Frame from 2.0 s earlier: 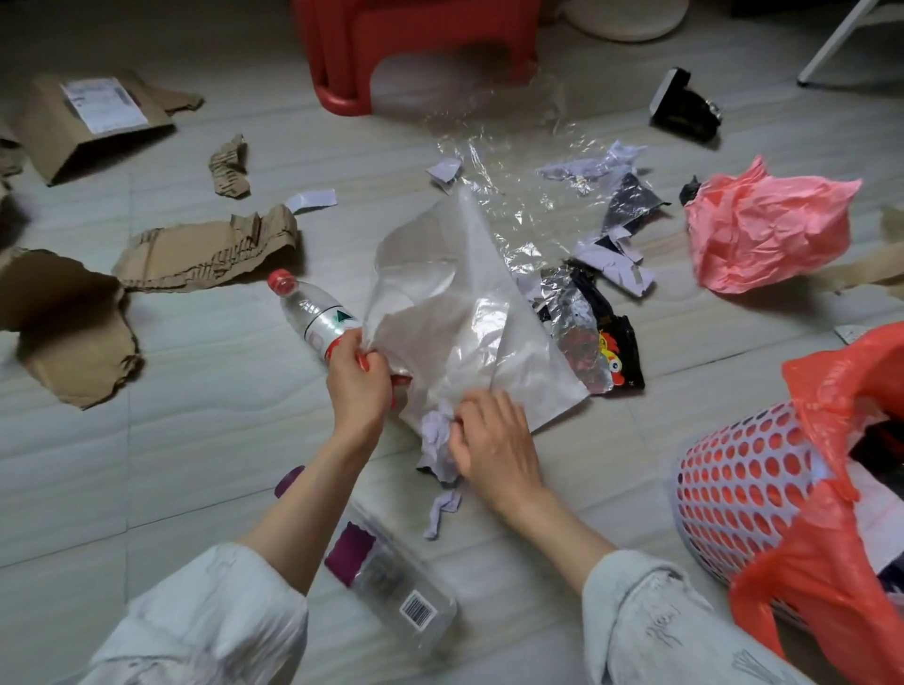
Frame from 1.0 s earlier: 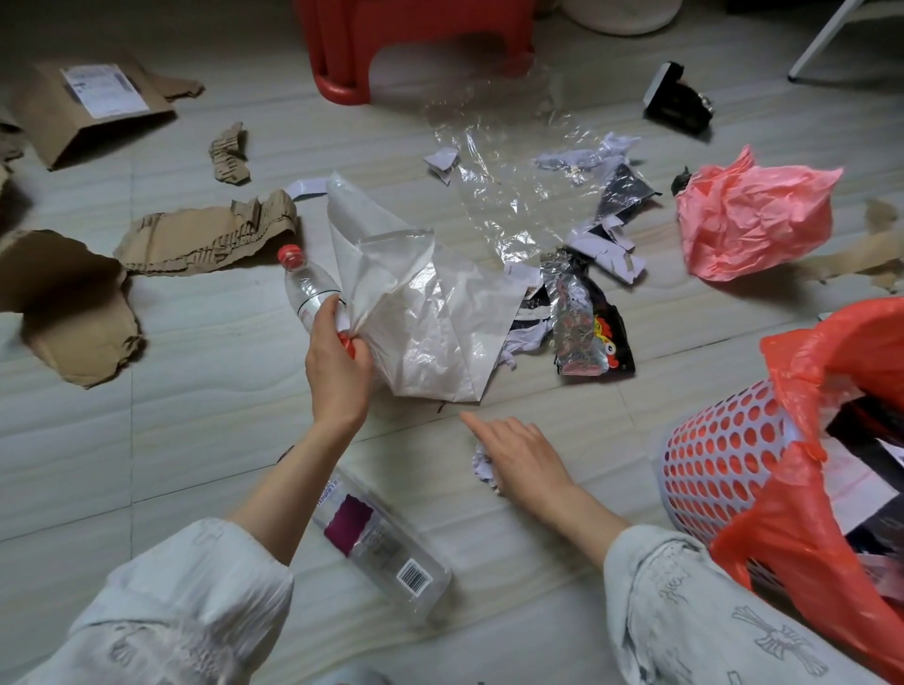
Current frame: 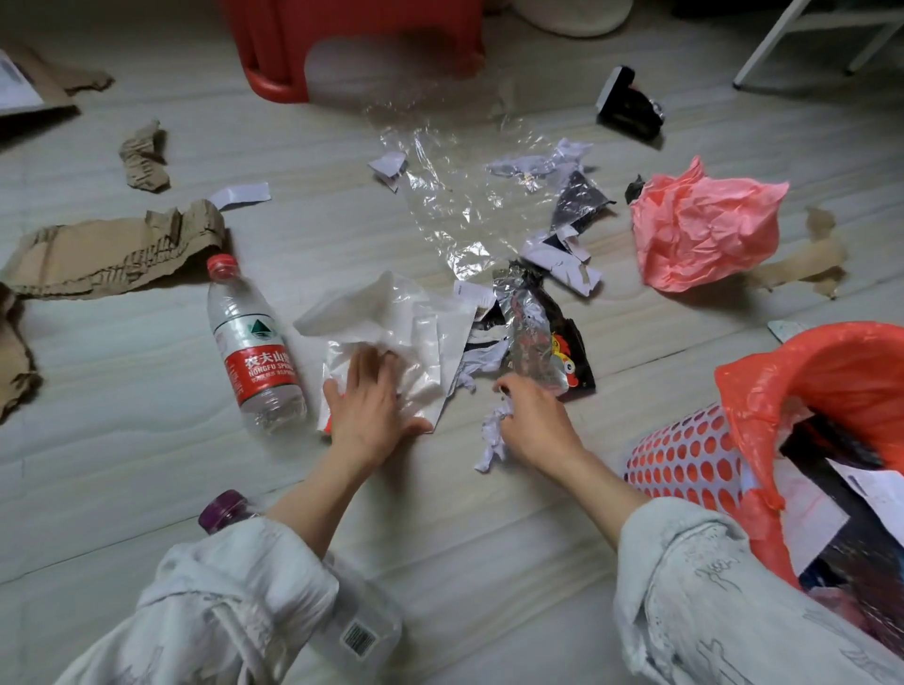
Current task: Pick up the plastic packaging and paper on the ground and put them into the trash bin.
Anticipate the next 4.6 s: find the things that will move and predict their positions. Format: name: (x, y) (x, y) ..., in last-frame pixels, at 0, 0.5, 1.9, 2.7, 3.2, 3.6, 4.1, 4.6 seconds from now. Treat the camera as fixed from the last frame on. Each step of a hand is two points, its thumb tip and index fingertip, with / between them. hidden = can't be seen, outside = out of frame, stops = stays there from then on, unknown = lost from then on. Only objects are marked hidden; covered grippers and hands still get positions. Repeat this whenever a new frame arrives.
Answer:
white plastic bag: (395, 336) (392, 350) (718, 429) (711, 430) (667, 430) (685, 431) (300, 69) (300, 69)
crumpled white paper ball: (494, 431) (478, 484) outside hidden hidden hidden hidden hidden
trash bin with red liner: (798, 473) (798, 473) (798, 473) (865, 562) (854, 559) (793, 532) (697, 366) (381, 151)
left hand: (434, 420)/(397, 357) (353, 394)/(377, 350) (823, 595)/(818, 493) (837, 490)/(818, 378) (820, 490)/(812, 362) (737, 426)/(736, 369) (629, 280)/(625, 254) (219, 123)/(193, 91)
right hand: (513, 412)/(493, 378) (490, 459)/(481, 429) outside (728, 564)/(757, 447) (670, 545)/(688, 450) (746, 540)/(742, 451) (796, 350)/(771, 292) (392, 12)/outside

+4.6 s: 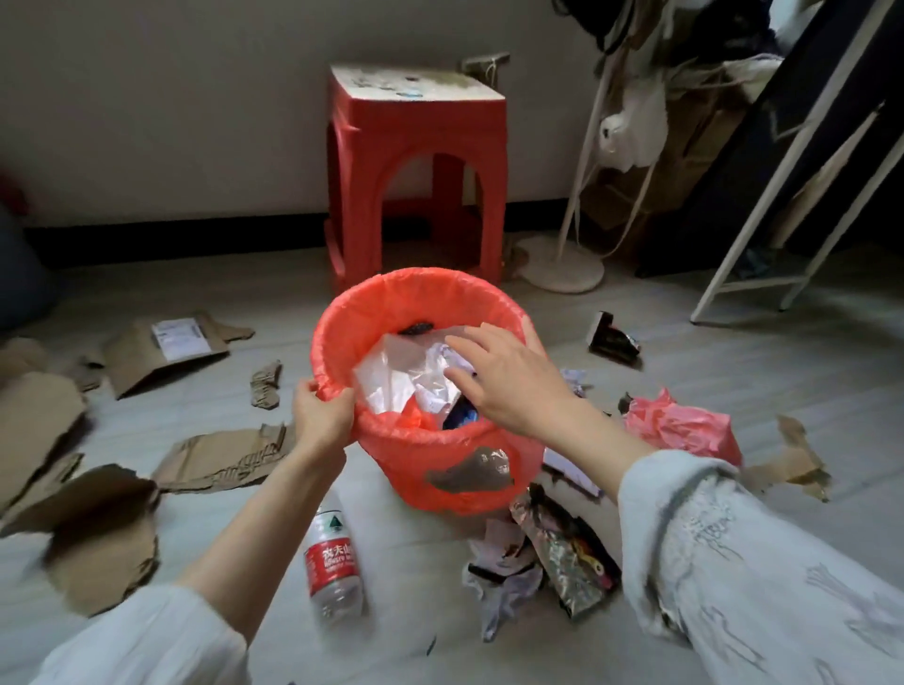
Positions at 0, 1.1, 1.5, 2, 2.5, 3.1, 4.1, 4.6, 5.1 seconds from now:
trash bin with red liner: (428, 388) (373, 346) stops
crumpled pink plastic bag: (684, 428) (658, 430) (662, 474) (650, 468) (638, 481) (636, 482) (645, 476) (607, 516) (625, 499)
clear plastic film: (464, 385) (464, 385) (464, 385) (464, 385) (489, 386) (517, 409) (530, 436) (527, 442) (557, 428)
left hand: (345, 396)/(333, 380) (579, 414)/(583, 418) (597, 414)/(591, 412) (559, 424)/(548, 386) (516, 434)/(523, 422) (533, 443)/(541, 447) (545, 456)/(549, 458) (556, 478)/(544, 446) (538, 425)/(546, 408)
right hand: (447, 365)/(446, 332) (657, 437)/(659, 377) (657, 457)/(639, 405) (652, 433)/(626, 412) (629, 440)/(609, 415) (622, 451)/(575, 415) (638, 442)/(610, 382) (593, 477)/(566, 445) (614, 461)/(585, 422)

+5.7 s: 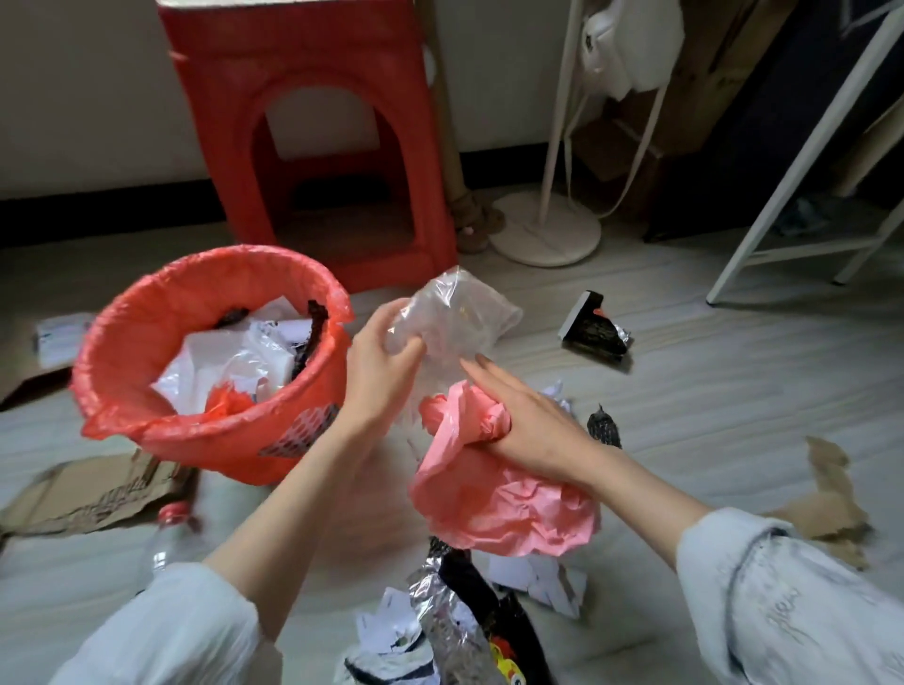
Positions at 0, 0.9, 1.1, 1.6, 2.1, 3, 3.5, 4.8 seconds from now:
crumpled pink plastic bag: (494, 480) (359, 297) (334, 280) (226, 262) (249, 410) (248, 398) (300, 410) hidden
clear plastic film: (452, 322) (269, 349) (278, 367) (290, 391) hidden hidden hidden hidden
left hand: (411, 340)/(416, 301) (252, 355)/(272, 337) (270, 382)/(280, 358) (273, 410)/(289, 409) (148, 330)/(157, 315) (139, 353)/(135, 304) (160, 369)/(151, 303) (604, 489)/(613, 449)
right hand: (471, 438)/(455, 351) (360, 250)/(356, 204) (336, 229)/(333, 166) (216, 204)/(225, 180) (207, 398)/(231, 322) (200, 463)/(210, 395) (260, 456)/(284, 433) (726, 512)/(770, 472)

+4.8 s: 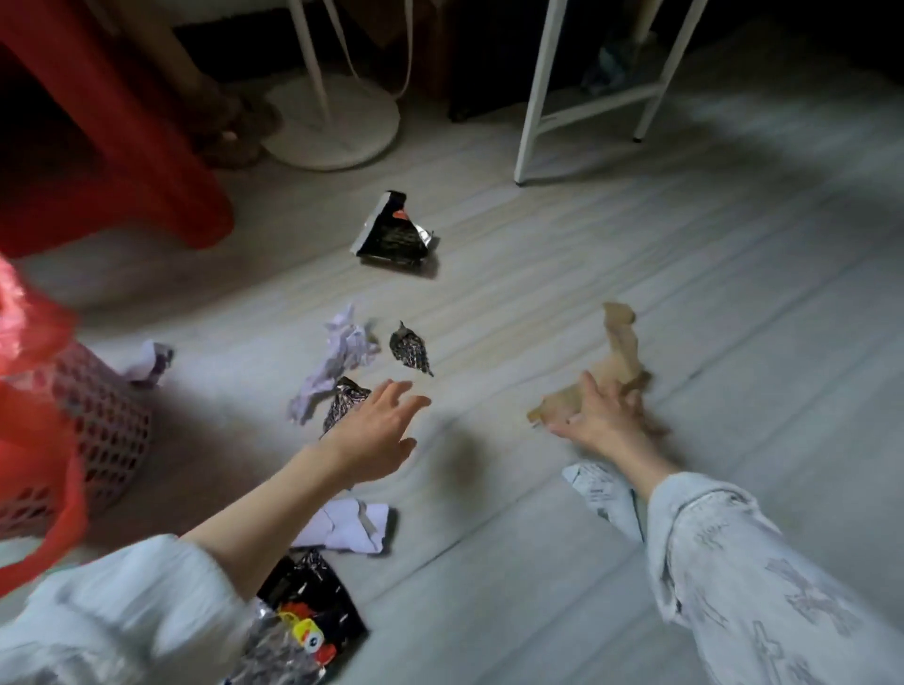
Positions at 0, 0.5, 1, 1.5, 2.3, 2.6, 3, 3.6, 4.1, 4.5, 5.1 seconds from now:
brown tape strip: (605, 370) (605, 370) (644, 385) (535, 402) (494, 493) (481, 491) (476, 487) (458, 492) (439, 455) (204, 246) (49, 324)
white and green paper wrapper: (605, 494) (573, 472) (580, 400) (514, 426) (501, 478) (503, 465) (503, 450) (475, 480) (462, 441) (225, 234) outside
folded white paper piece: (346, 525) (346, 525) (374, 535) (387, 498) (376, 501) (389, 498) (386, 500) (394, 499) (372, 417) (52, 174) outside
black bubble wrap piece: (345, 403) (345, 403) (345, 403) (345, 403) (366, 431) (380, 458) (376, 460) (374, 465) (348, 469) (54, 234) hidden
left hand: (416, 434)/(427, 388) (429, 515)/(441, 446) (406, 549)/(426, 450) (385, 520)/(406, 446) (354, 520)/(357, 463) (372, 505)/(363, 492) (367, 511)/(354, 493) (362, 499)/(368, 476) (345, 431)/(348, 411) (39, 178)/outside outside
right hand: (544, 422)/(584, 372) (586, 480)/(592, 467) (582, 415)/(592, 405) (521, 435)/(515, 423) (506, 490)/(518, 475) (507, 482)/(504, 480) (489, 470)/(489, 468) (451, 519)/(477, 467) (456, 458)/(437, 454) (216, 245)/(236, 268) outside

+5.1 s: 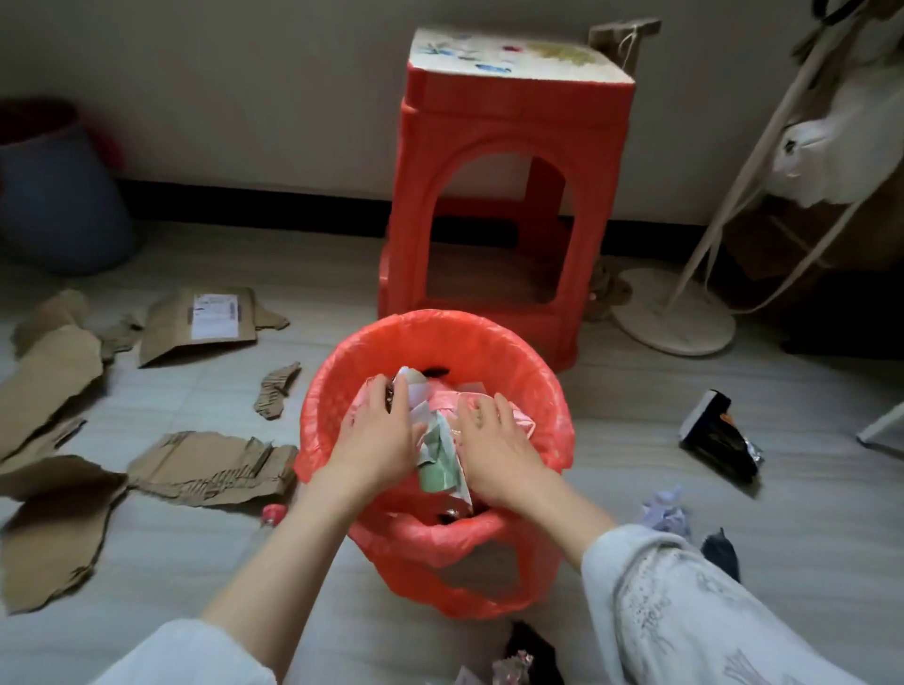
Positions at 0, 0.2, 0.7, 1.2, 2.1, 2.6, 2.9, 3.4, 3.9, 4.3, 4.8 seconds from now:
brown tape strip: (589, 428) (545, 425) (449, 420) (463, 421) (494, 425) stops
folded white paper piece: (411, 391) (405, 408) (409, 414) (397, 416) stops
small black bubble wrap scrap: (720, 554) (720, 554) hidden hidden (714, 568) (672, 662) hidden hidden hidden hidden hidden
long crumpled white paper strip: (664, 513) (664, 513) (664, 513) (664, 513) (665, 518) (570, 613) hidden hidden hidden hidden hidden
black and silver snack wrapper: (525, 658) (525, 658) (525, 658) (525, 658) (525, 658) (525, 658) outside outside outside outside (694, 648)
bunch of white and black paper scraps: outside outside outside outside outside outside outside outside outside outside (655, 677)
left hand: (419, 415)/(397, 368) (423, 450)/(412, 412) (394, 413)/(411, 378) (574, 373)/(549, 328) (662, 551)/(686, 511) (603, 607)/(586, 601) (577, 589)/(588, 591) outside/(525, 665) outside/(560, 674) outside (587, 655)/(610, 629)
right hand: (470, 441)/(466, 396) (443, 447)/(452, 415) (464, 423)/(449, 391) (588, 386)/(570, 357) (723, 574)/(708, 556) (682, 668)/(660, 651) outside outside outside outside/(718, 679) (717, 656)/(720, 642)

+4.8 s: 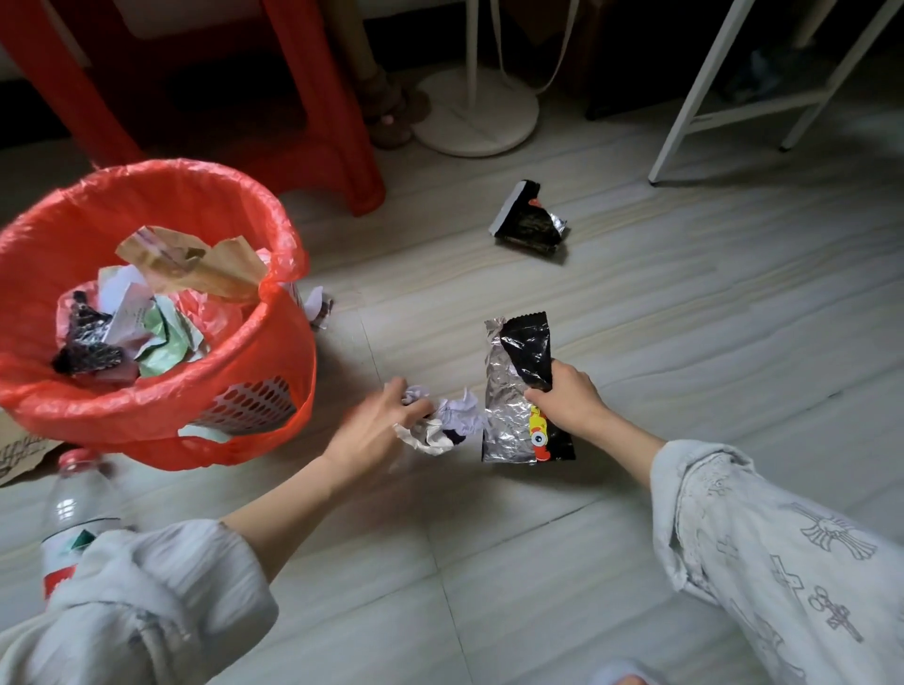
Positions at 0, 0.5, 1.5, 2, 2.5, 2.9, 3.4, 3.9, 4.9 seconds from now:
black and silver snack wrapper: (523, 391) (511, 257) (345, 182) (330, 191) (119, 132) (86, 149) (152, 202) (181, 310) (257, 339)
bunch of white and black paper scraps: (441, 419) (407, 191) (95, 175) (62, 229) (13, 213) outside outside stops
left hand: (413, 430)/(433, 403) (378, 212)/(394, 187) (102, 212)/(55, 154) (146, 199)/(174, 181) (80, 199)/(55, 185) (61, 218)/(23, 215) (97, 212)/outside (132, 280)/(95, 253) (244, 360)/(228, 311)
right hand: (527, 387)/(533, 377) (514, 254)/(522, 249) (332, 181)/(340, 189) (329, 204)/(340, 200) (166, 165)/(187, 156) (77, 204)/(79, 51) (148, 222)/(151, 200) (181, 286)/(169, 266) (259, 245)/(262, 250)

